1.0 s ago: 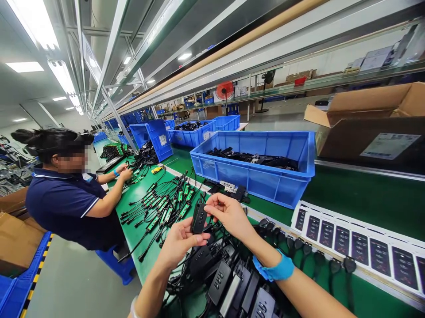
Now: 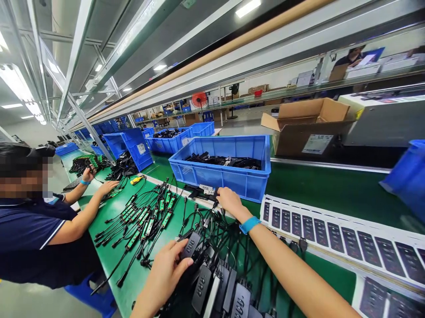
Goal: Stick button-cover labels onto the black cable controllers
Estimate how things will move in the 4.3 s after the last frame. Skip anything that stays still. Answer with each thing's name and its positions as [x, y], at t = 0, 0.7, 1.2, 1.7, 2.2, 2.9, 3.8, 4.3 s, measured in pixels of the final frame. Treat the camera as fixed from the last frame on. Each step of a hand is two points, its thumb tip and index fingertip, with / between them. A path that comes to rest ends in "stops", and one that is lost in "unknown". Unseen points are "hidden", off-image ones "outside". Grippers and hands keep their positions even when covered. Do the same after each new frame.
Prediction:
cable controller with green circuit board: [190, 247] [182, 241] [182, 241] hidden hidden hidden hidden hidden
cable controller with green circuit board: hidden [149, 226] [161, 225] [175, 229] [176, 228] [177, 237] [199, 243] [199, 243]
black controller cover: hidden [213, 187] [190, 205] [177, 228] [178, 228] hidden hidden hidden
left hand: [189, 257]/[190, 241] [150, 231]/[148, 231] [166, 235]/[168, 224] [187, 241]/[184, 224] [187, 246]/[183, 226] [176, 247]/[179, 239] [192, 253]/[194, 235] [164, 220]/[165, 223]
right hand: [217, 197]/[217, 198] [215, 188]/[210, 181] [188, 209]/[190, 203] [177, 233]/[181, 219] [176, 231]/[181, 219] [178, 225]/[177, 225] [226, 203]/[221, 199] [217, 187]/[212, 183]

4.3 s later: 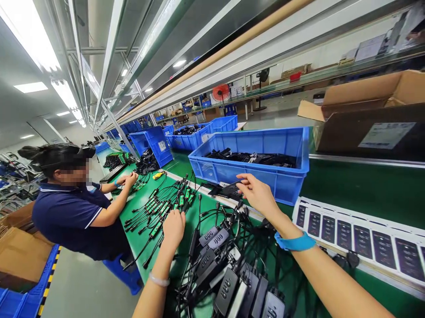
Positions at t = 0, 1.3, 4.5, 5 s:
cable controller with green circuit board: [177, 210] [199, 229] hidden hidden
black controller cover: [230, 189] [201, 229] hidden hidden
left hand: [184, 214]/[185, 217] [210, 237]/[210, 231] unknown
right hand: [239, 184]/[234, 180] [199, 216]/[200, 220] unknown

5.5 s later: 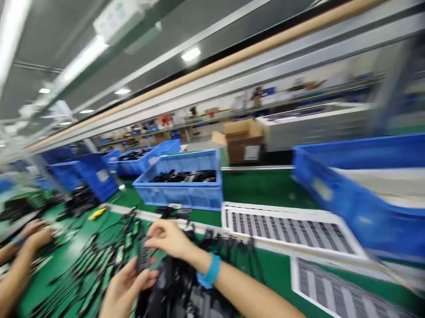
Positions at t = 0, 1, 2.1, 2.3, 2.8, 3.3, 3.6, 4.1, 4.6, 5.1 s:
cable controller with green circuit board: [143, 256] [161, 279] [156, 278] [156, 278] [156, 278] [156, 278] [156, 278] hidden hidden hidden
cable controller with green circuit board: hidden hidden [125, 252] [137, 261] [139, 273] [139, 272] [136, 271] [162, 271] stops
black controller cover: hidden [181, 218] [155, 230] [148, 254] [143, 272] hidden hidden hidden hidden hidden
cable controller with green circuit board: hidden hidden hidden hidden [119, 255] [119, 255] [119, 255] [119, 255] [123, 256] [121, 266]
black controller cover: hidden hidden hidden hidden hidden hidden hidden hidden [175, 226] [161, 225]
right hand: [134, 247]/[145, 239] [187, 218]/[181, 215] [161, 221]/[161, 217] [149, 238]/[148, 235] [142, 254]/[148, 253] [137, 254]/[140, 257] [148, 242]/[152, 252] [183, 227]/[178, 225] [178, 230]/[175, 227] [163, 220]/[161, 216]

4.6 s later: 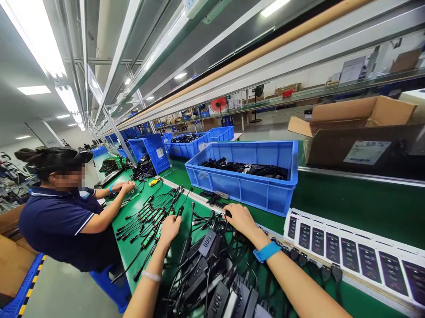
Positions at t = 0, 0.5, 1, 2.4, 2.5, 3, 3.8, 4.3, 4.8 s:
cable controller with green circuit board: [177, 217] [182, 223] [188, 229] [210, 240] [210, 240] [210, 240] hidden hidden hidden
black controller cover: [222, 211] [212, 204] [192, 229] hidden hidden hidden hidden hidden hidden
cable controller with green circuit board: hidden hidden [165, 218] [170, 218] [174, 219] [171, 220] [190, 232] [194, 232] [207, 236]
black controller cover: hidden hidden hidden [231, 211] [233, 210] [222, 198] [194, 232] hidden hidden
left hand: [183, 215]/[181, 216] [189, 233]/[187, 224] [203, 249]/[201, 229] [177, 226]/[174, 223] [178, 227]/[176, 226] [178, 225]/[180, 221] [202, 248]/[201, 232] [196, 242]/[200, 236] [199, 253]/[200, 231]
right hand: [225, 216]/[222, 212] [216, 201]/[212, 196] [194, 221]/[195, 216] [232, 213]/[230, 208] [234, 212]/[232, 208] [229, 199]/[226, 197] [196, 226]/[198, 220] [194, 217]/[196, 228] [222, 201]/[222, 199]

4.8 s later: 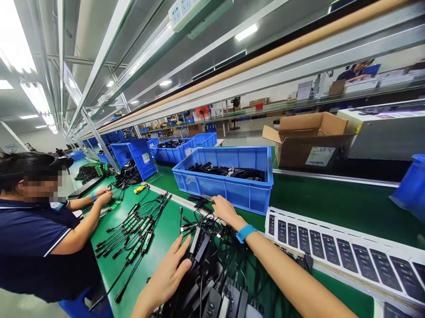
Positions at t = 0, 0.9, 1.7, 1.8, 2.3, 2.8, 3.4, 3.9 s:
cable controller with green circuit board: hidden [144, 239] [178, 235] [179, 236] [179, 239] [189, 244] hidden hidden
black controller cover: hidden [201, 208] [182, 235] [181, 238] hidden hidden hidden hidden
cable controller with green circuit board: hidden hidden [139, 250] [139, 250] [139, 250] [139, 250] [147, 241] [177, 241]
black controller cover: hidden hidden hidden hidden hidden [199, 211] [197, 205] [185, 242]
left hand: [190, 261]/[190, 238] [147, 247]/[150, 245] [191, 256]/[187, 234] [192, 257]/[188, 235] [184, 247]/[187, 241] [178, 252]/[180, 237] [154, 240]/[152, 244] [194, 260]/[190, 236]
right hand: [209, 205]/[210, 203] [201, 199]/[199, 195] [183, 225]/[187, 221] [182, 228]/[185, 223] [180, 221]/[185, 234] [206, 212]/[201, 209] [202, 204]/[199, 200] [185, 223]/[185, 224]

